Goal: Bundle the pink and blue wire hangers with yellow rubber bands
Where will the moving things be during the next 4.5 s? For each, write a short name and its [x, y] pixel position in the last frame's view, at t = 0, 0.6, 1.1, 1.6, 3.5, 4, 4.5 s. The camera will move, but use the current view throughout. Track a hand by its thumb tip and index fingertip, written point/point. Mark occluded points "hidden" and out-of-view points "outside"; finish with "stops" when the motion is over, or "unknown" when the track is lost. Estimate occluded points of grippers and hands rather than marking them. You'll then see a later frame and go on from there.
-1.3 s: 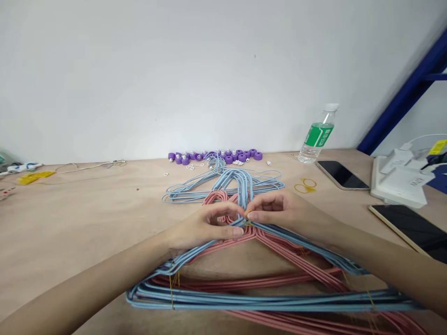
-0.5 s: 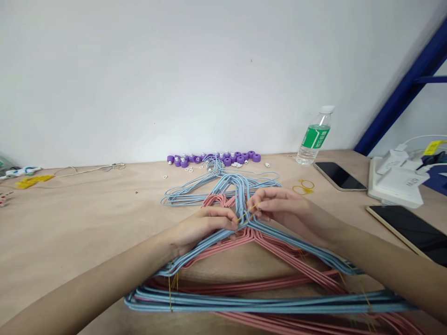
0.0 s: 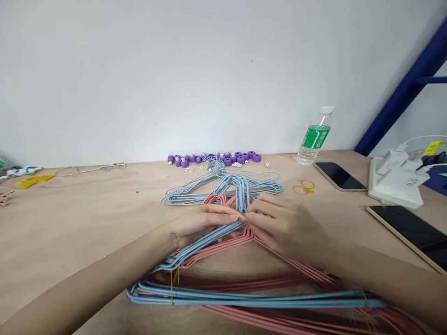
blue wire hanger bundle: [244, 223] [242, 223] [242, 225] [244, 222] [247, 282] [257, 291] [277, 301]
yellow rubber band: [244, 217] [242, 219] [241, 221] [236, 201] hidden [246, 261] [244, 272]
left hand: [244, 220]/[244, 221] [252, 226]/[244, 228] [253, 224]/[242, 226] [228, 199]/[222, 221] [264, 241]/[268, 214] [276, 240]/[270, 241] [298, 262]/[270, 262]
right hand: [247, 217]/[248, 226] [244, 220]/[244, 225] [241, 219]/[244, 227] [251, 197]/[255, 207] [246, 238]/[254, 248] [218, 224]/[227, 232] [207, 239]/[208, 242]

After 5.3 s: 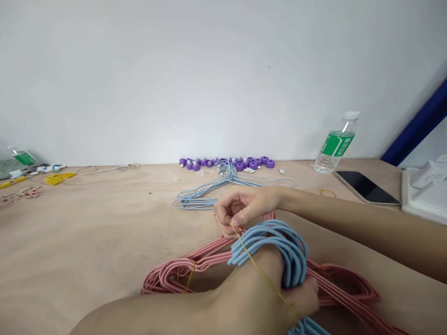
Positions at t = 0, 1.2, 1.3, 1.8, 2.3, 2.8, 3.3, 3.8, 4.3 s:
blue wire hanger bundle: [297, 312] [280, 308] [271, 301] [268, 301] [269, 235] [279, 213] [263, 224] [249, 216] [253, 222]
pink wire hanger bundle: [220, 249] [220, 249] [220, 249] [220, 249] [220, 249] [220, 249] [220, 249] [251, 237] [247, 235]
yellow rubber band: [258, 268] [284, 249] [283, 246] [274, 230] [268, 218] [278, 201] [262, 213] [247, 205] [252, 212]
left hand: [306, 280]/[298, 276] [281, 252]/[277, 252] [277, 244]/[272, 242] [292, 239]/[279, 242] [278, 241]/[269, 217] [258, 216]/[265, 213] [232, 257]/[231, 239] [224, 238]/[222, 241] [207, 248]/[220, 235]
right hand: [233, 235]/[238, 226] [269, 201]/[269, 223] [279, 207]/[276, 230] unknown

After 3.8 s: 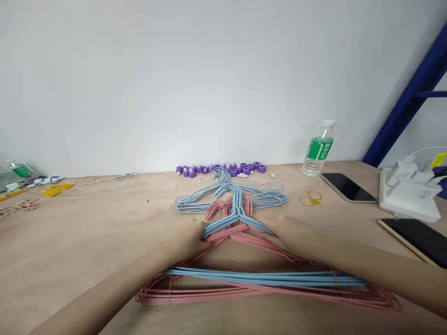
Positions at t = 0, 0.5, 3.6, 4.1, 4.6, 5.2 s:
blue wire hanger bundle: [238, 217] [245, 224] [233, 178] stops
pink wire hanger bundle: [236, 234] [236, 234] [224, 187] stops
blue wire hanger bundle: [224, 183] [222, 184] [264, 217] [262, 218] [253, 220] [263, 219]
yellow rubber band: [237, 207] [243, 215] hidden hidden hidden hidden
yellow rubber band: hidden hidden [310, 192] [321, 170] [280, 198] [264, 210]
left hand: [216, 239]/[215, 243] [202, 251]/[215, 239] [284, 239]/[266, 232] [282, 239]/[268, 229] [281, 240]/[280, 213] [271, 196]/[290, 215]

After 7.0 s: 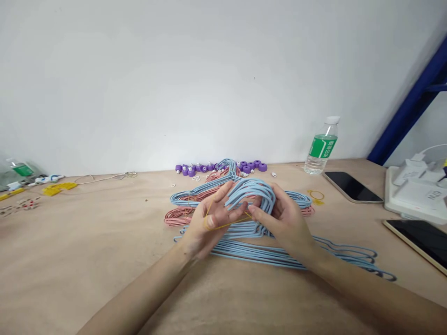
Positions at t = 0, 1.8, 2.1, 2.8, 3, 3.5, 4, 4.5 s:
blue wire hanger bundle: [262, 229] [257, 247] [266, 246] [247, 229] [244, 224] [221, 189] [236, 203] [228, 201]
yellow rubber band: [227, 223] hidden [268, 252] [248, 223] [244, 217] [215, 181] [232, 195] [224, 195]
yellow rubber band: hidden [325, 191] [319, 191] [327, 178] [332, 178] [353, 186] [403, 204] [400, 204]
right hand: [247, 205]/[249, 195] [275, 256]/[262, 246] [322, 186]/[315, 190] [325, 174]/[324, 175] [323, 175]/[321, 155] [393, 164]/[316, 159] [386, 176]/[357, 134] [389, 168]/[365, 183]

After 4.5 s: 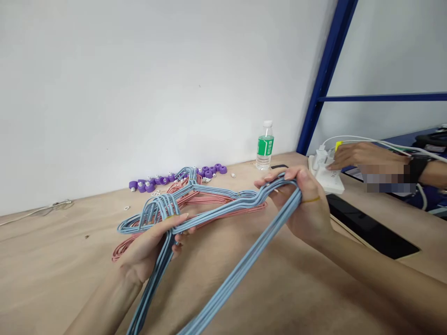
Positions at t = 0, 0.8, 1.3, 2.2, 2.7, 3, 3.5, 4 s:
blue wire hanger bundle: [175, 226] [168, 223] [160, 221] [188, 241] [185, 244] [173, 236] [155, 218] [153, 215]
yellow rubber band: [170, 220] [158, 217] [148, 215] [177, 239] [173, 244] [160, 234] [144, 213] [144, 209]
yellow rubber band: [311, 200] [315, 203] [281, 221] [298, 260] [294, 268] [270, 241] [238, 205] [234, 201]
left hand: [194, 217]/[189, 223] [191, 215]/[178, 229] [185, 216]/[172, 228] [213, 238]/[200, 244] [211, 249]/[202, 248] [196, 226]/[188, 236] [176, 204]/[158, 222] [173, 204]/[155, 222]
right hand: [299, 169]/[288, 183] [281, 188]/[273, 182] [253, 230]/[233, 206] [314, 297]/[254, 279] [304, 269]/[248, 285] unknown

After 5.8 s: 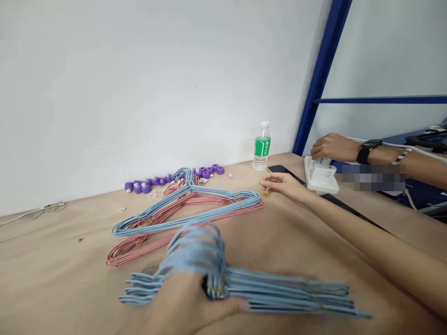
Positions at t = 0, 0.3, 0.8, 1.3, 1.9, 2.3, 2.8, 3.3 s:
blue wire hanger bundle: [218, 282] [218, 253] [217, 244] stops
yellow rubber band: [217, 290] [218, 243] hidden hidden [214, 232] stops
yellow rubber band: [316, 296] [306, 293] [299, 297] [299, 297] [299, 297] hidden hidden hidden
yellow rubber band: [265, 193] [259, 209] [221, 246] [218, 238] [218, 248] [205, 232] [221, 257] [214, 276]
left hand: [238, 288]/[214, 283] [215, 261]/[215, 264] [223, 257]/[219, 245] [212, 237]/[207, 241] [189, 249]/[175, 275] [184, 220]/[184, 201] [232, 263]/[235, 266] [199, 278]/[191, 317]
right hand: [259, 183]/[261, 187] [256, 207]/[258, 211] [214, 246]/[222, 249] [228, 232]/[230, 237] [236, 245]/[238, 246] [232, 275]/[229, 283] [230, 271]/[223, 265] [234, 252]/[230, 245]

